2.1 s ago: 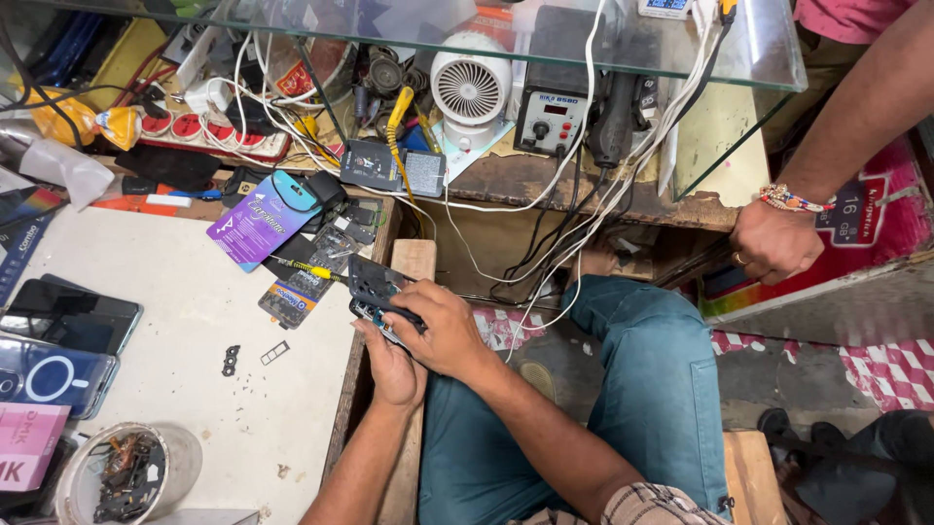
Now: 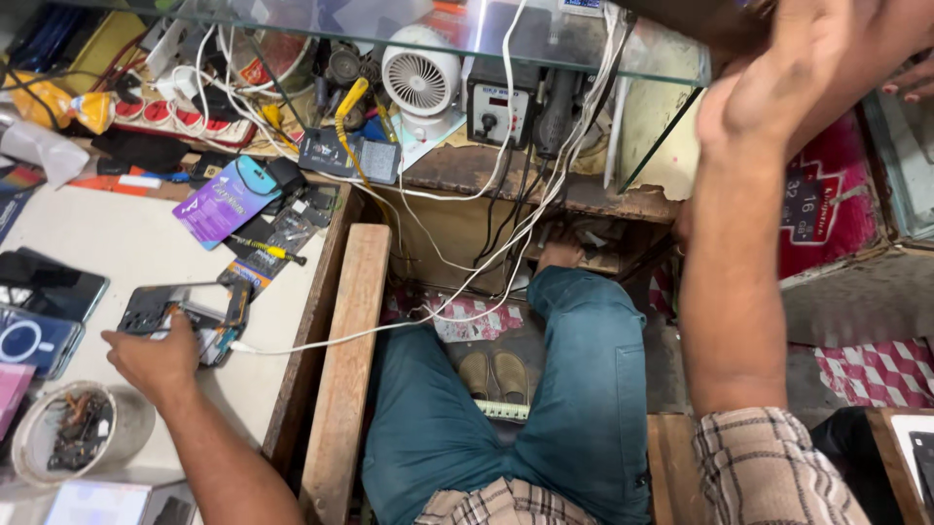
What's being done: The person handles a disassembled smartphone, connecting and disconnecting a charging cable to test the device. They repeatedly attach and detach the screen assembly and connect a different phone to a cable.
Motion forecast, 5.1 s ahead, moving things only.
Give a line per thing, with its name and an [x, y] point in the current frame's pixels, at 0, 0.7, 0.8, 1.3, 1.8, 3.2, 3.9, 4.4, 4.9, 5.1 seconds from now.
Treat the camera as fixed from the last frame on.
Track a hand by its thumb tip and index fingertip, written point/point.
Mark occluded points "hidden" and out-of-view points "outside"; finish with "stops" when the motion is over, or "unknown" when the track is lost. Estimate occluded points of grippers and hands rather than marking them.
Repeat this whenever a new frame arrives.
disassembled smartphone with exposed battery: [193, 330] [221, 315] stops
black phone midframe: [184, 306] [219, 298] stops
black smartphone in a brownish case: hidden [494, 260] [487, 271] [496, 232] [504, 247] [427, 272] [380, 270] [383, 267] [399, 275] [394, 273]
white charging cable: hidden hidden hidden hidden hidden [544, 275] [569, 294] [523, 268] [516, 267] [528, 266]
left hand: [178, 315]/[99, 338] [311, 275]/[285, 242] [399, 314]/[425, 251] [523, 301]/[481, 223] [515, 321]/[484, 227] [399, 263]/[454, 249] [334, 281]/[399, 247] [332, 296]/[406, 244] [335, 294]/[423, 251] [331, 293]/[421, 253]

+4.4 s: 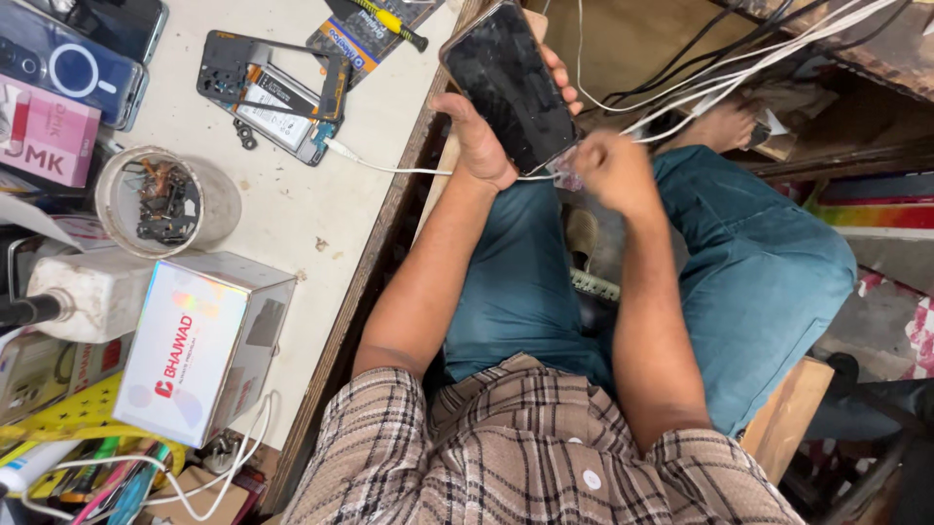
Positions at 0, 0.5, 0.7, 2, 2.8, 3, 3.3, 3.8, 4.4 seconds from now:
black smartphone in a brownish case: [509, 88] [529, 106] [523, 101] [613, 199] [532, 75] [549, 69] [557, 71] [596, 86] [590, 98]
white charging cable: [657, 134] [658, 134] [662, 133] [681, 106] [748, 92] [734, 116] [795, 192] [922, 353] [803, 317]
left hand: [431, 112]/[547, 57] [434, 110]/[569, 76] [429, 106]/[566, 80] [543, 197]/[657, 191] [448, 48]/[565, 37] [457, 33]/[580, 12] [469, 28]/[588, 15] [537, 24]/[639, 34] [501, 53]/[616, 63]
right hand: [573, 159]/[575, 160] [568, 98]/[557, 96] [567, 97]/[574, 87] [704, 114]/[675, 93] [725, 122]/[743, 109] [711, 187]/[736, 172] unknown

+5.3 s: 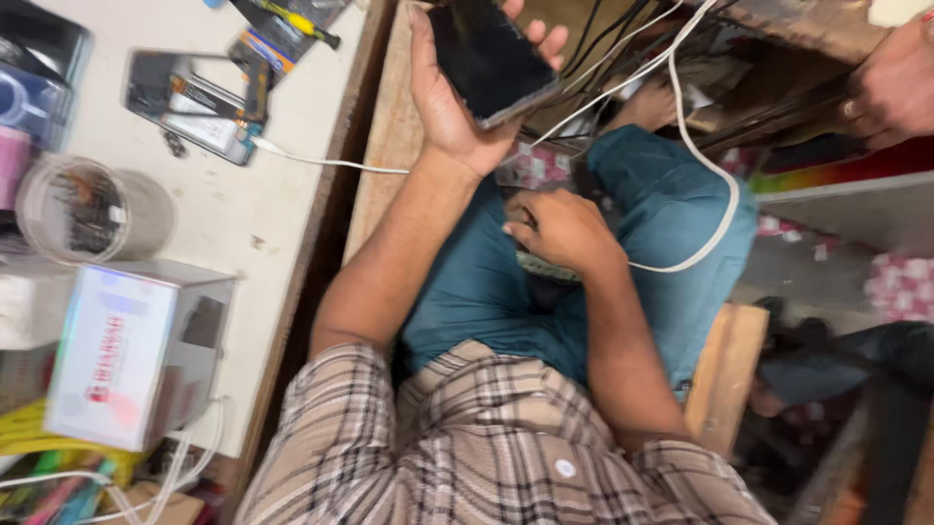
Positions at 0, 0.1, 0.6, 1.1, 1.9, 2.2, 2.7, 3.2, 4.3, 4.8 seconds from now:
black smartphone in a brownish case: [487, 55] [493, 94] [534, 147] [538, 170] [571, 217] [573, 219] [572, 218] [572, 211] [475, 125] [517, 148]
white charging cable: [715, 236] [708, 231] [694, 180] hidden hidden hidden hidden hidden [614, 163] [673, 93]
white charging cable: hidden hidden hidden hidden hidden hidden [644, 79] [632, 98] [617, 145] [688, 68]
left hand: [412, 27]/[512, 13] [445, 59]/[515, 52] [540, 142]/[567, 107] [537, 158]/[572, 150] [603, 218]/[605, 219] [603, 221]/[607, 222] [603, 221]/[606, 229] [597, 217]/[600, 210] [438, 116]/[513, 91] [498, 128]/[560, 124]
right hand: [515, 224]/[519, 207] [529, 205]/[537, 192] [559, 159]/[552, 144] [620, 115]/[618, 99] [611, 94]/[622, 82] [610, 91]/[633, 78] [605, 77]/[629, 71] [582, 118]/[584, 116] [713, 204]/[696, 179] [808, 33]/[772, 37]

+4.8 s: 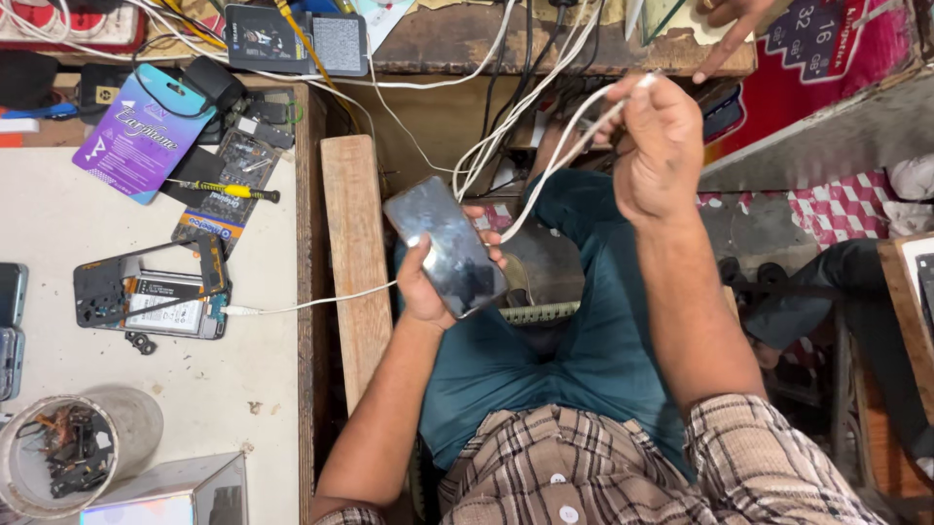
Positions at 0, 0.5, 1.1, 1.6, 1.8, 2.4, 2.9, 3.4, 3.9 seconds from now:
black smartphone in a brownish case: [445, 246] [449, 253] [444, 248] [437, 242] [420, 232] [405, 225] [411, 228] [387, 224] [388, 217]
white charging cable: [562, 157] [567, 142] [546, 135] [567, 183] [537, 228] hidden hidden hidden hidden
white charging cable: [562, 143] [565, 124] [538, 124] [609, 111] [646, 143] [490, 276] [486, 265] [497, 271] [501, 277]
left hand: [421, 237]/[477, 213] [424, 242]/[473, 212] [415, 235]/[465, 209] [417, 223]/[465, 205] [381, 211]/[449, 195] [332, 247]/[413, 193] [337, 248]/[420, 193] [340, 247]/[396, 174] [363, 240]/[410, 180]
right hand: [642, 95]/[618, 103] [653, 103]/[622, 103] [641, 154]/[607, 71] [710, 84]/[690, 74] [712, 102]/[707, 84] [464, 277]/[476, 264] [461, 264]/[470, 250] [472, 268]/[480, 257] [476, 273]/[491, 266]

